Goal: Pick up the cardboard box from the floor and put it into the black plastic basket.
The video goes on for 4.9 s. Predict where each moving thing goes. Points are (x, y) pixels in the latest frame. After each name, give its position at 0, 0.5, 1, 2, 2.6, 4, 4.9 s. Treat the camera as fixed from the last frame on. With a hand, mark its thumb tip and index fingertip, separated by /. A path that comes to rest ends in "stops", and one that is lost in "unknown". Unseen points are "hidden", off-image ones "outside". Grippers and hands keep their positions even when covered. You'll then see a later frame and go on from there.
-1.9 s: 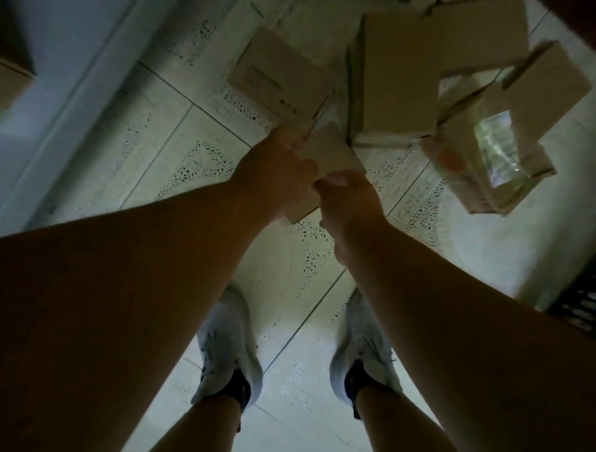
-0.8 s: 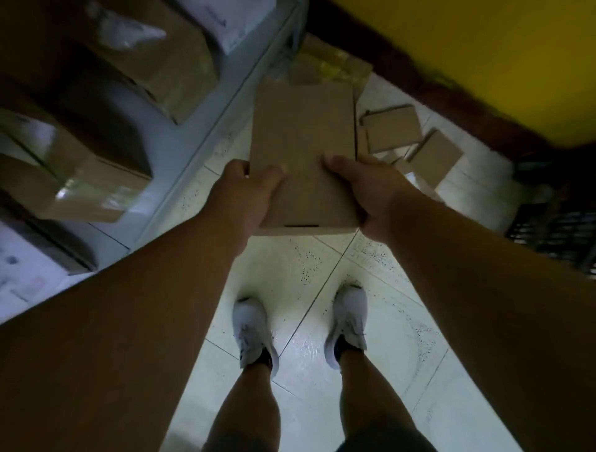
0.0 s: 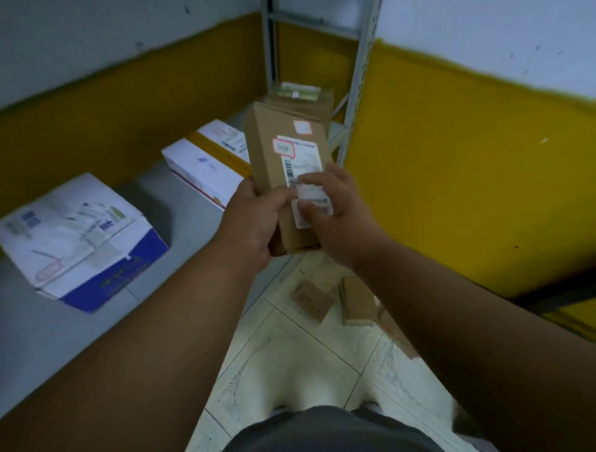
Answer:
flat cardboard box with shipping label and two red stickers: (291, 177) (299, 149) (240, 402) hidden hidden outside outside
left hand: (295, 189)/(287, 173) (269, 143)/(264, 143) outside/(190, 425) unknown
right hand: (298, 199)/(300, 177) (323, 124)/(342, 119) (244, 351)/(245, 316) unknown

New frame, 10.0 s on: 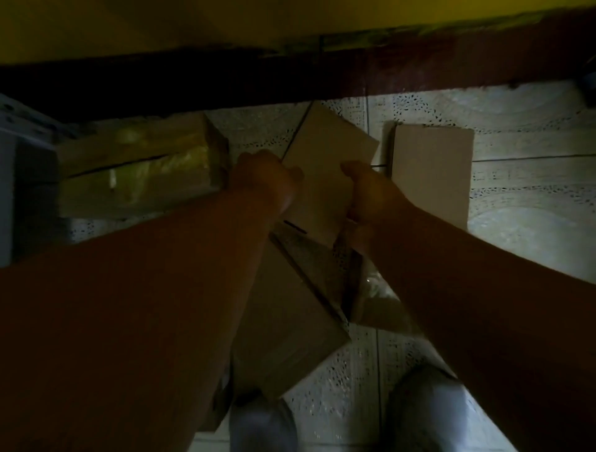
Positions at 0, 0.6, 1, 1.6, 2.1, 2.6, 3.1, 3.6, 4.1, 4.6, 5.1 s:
flat cardboard box with shipping label and two red stickers: (324, 173) hidden hidden hidden hidden hidden hidden hidden hidden hidden outside

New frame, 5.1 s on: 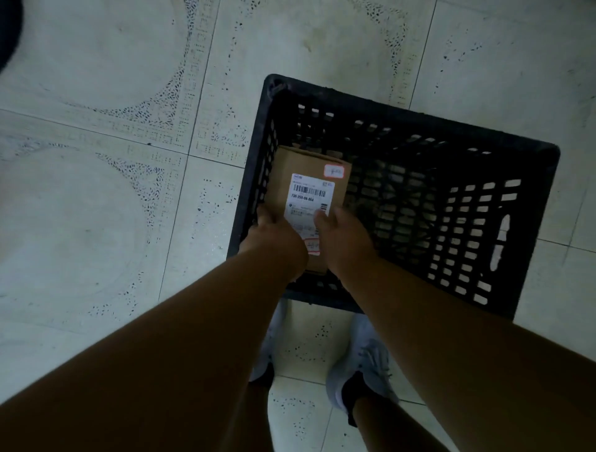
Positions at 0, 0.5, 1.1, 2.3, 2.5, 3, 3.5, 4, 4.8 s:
left hand: (290, 253)/(278, 210) (302, 232)/(294, 200) unknown
right hand: (318, 207)/(317, 210) (321, 180)/(327, 179) unknown

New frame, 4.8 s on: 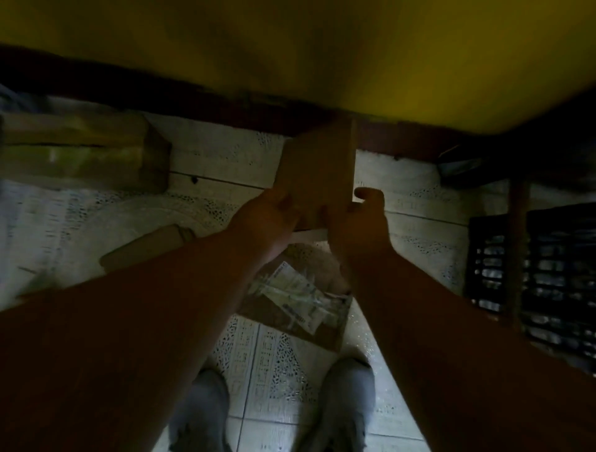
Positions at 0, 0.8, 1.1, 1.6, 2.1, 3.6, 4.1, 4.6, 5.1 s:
flat cardboard box with white shipping label: (317, 177) hidden hidden hidden hidden hidden hidden outside outside

